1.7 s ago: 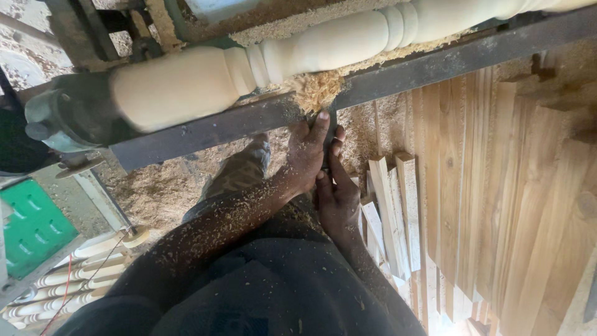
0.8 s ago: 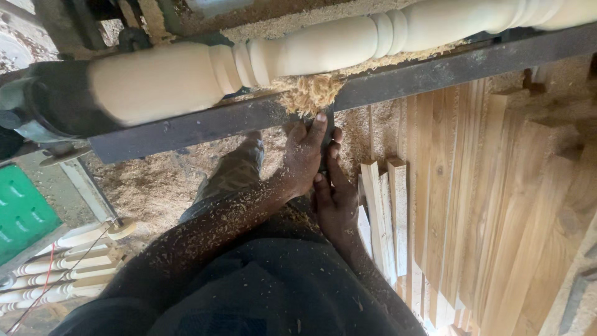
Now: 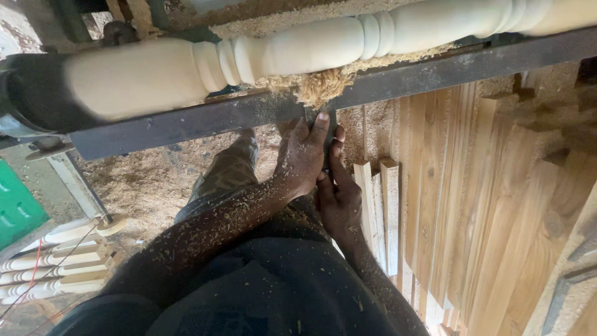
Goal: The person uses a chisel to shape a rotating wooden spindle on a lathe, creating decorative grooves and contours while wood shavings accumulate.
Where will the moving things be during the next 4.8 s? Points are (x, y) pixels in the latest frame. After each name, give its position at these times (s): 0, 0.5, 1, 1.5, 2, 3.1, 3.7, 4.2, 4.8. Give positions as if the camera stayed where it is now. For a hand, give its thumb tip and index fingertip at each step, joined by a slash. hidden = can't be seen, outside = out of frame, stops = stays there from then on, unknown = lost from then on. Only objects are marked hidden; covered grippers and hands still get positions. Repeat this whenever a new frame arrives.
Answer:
left hand: (326, 113)/(335, 137) (324, 113)/(333, 132) (321, 114)/(328, 128) (323, 113)/(329, 129) (321, 114)/(324, 128) (329, 112)/(334, 133) stops

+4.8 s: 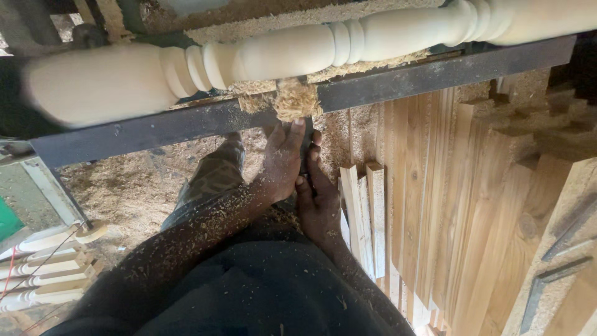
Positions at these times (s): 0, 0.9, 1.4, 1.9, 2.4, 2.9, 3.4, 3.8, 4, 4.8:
wide flat chisel: (305, 145) (305, 144) (301, 145) (300, 146) (300, 146) (298, 146) (302, 150) (286, 138) (295, 133) (298, 132)
left hand: (300, 120)/(308, 133) (300, 120)/(309, 132) (295, 120)/(303, 129) (295, 122)/(300, 131) (296, 121)/(303, 135) (295, 122)/(304, 137) (278, 210)/(283, 174) (274, 144)/(291, 147) (283, 116)/(309, 130) (293, 111)/(305, 131)
right hand: (300, 175)/(314, 147) (302, 176)/(315, 144) (295, 176)/(312, 144) (293, 173)/(309, 144) (294, 179)/(310, 150) (293, 179)/(307, 150) (308, 190)/(316, 173) (288, 184)/(300, 157) (290, 176)/(304, 151) (292, 175)/(304, 147)

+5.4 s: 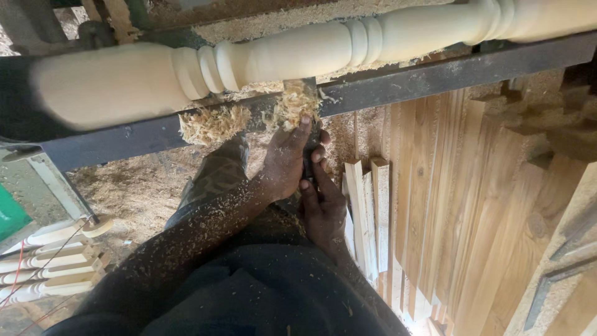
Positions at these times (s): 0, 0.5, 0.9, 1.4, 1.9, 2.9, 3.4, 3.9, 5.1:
wide flat chisel: (311, 138) (317, 138) (319, 138) (316, 138) (321, 137) (248, 162) (154, 236) outside outside
left hand: (305, 117)/(315, 139) (310, 116)/(321, 139) (314, 115)/(324, 134) (309, 116)/(324, 135) (314, 114)/(328, 133) (266, 209)/(262, 206) (163, 272)/(163, 244) outside outside
right hand: (304, 180)/(315, 157) (311, 180)/(324, 154) (314, 180)/(322, 155) (314, 180)/(325, 153) (319, 180)/(327, 155) (271, 203)/(266, 186) (171, 286)/(155, 262) outside outside

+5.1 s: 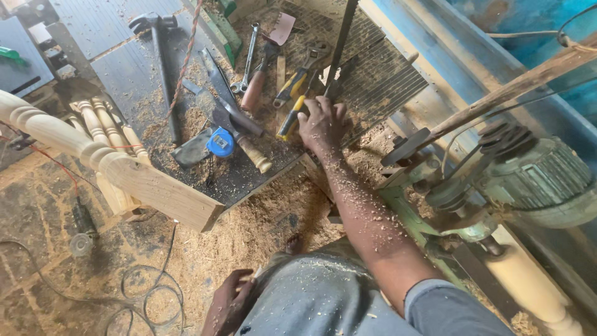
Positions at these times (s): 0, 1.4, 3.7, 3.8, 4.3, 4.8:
wide flat chisel: (238, 134) (225, 145) hidden hidden hidden hidden
left hand: (251, 280)/(250, 274) (247, 194)/(249, 177) outside outside outside outside
right hand: (299, 115)/(306, 103) (252, 154)/(250, 131) outside outside outside outside

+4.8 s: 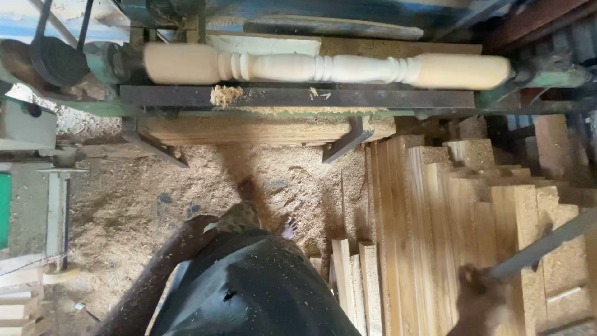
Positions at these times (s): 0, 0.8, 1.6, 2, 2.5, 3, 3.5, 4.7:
narrow round-nosed chisel: (536, 250) (257, 143) (280, 119) (278, 117) (277, 118) (276, 120) (274, 118) (272, 117)
left hand: (219, 226)/(219, 218) (245, 137)/(260, 150) (273, 98)/(282, 110) (270, 98)/(278, 107) (269, 100)/(277, 108) (271, 101)/(279, 113) (268, 98)/(277, 110) (260, 102)/(271, 109)
right hand: (488, 273)/(486, 261) (276, 174)/(273, 178) (283, 158)/(292, 146) (285, 152)/(292, 141) (288, 150)/(292, 138) (279, 157)/(288, 147) (285, 152)/(290, 140) (289, 148)/(290, 136)

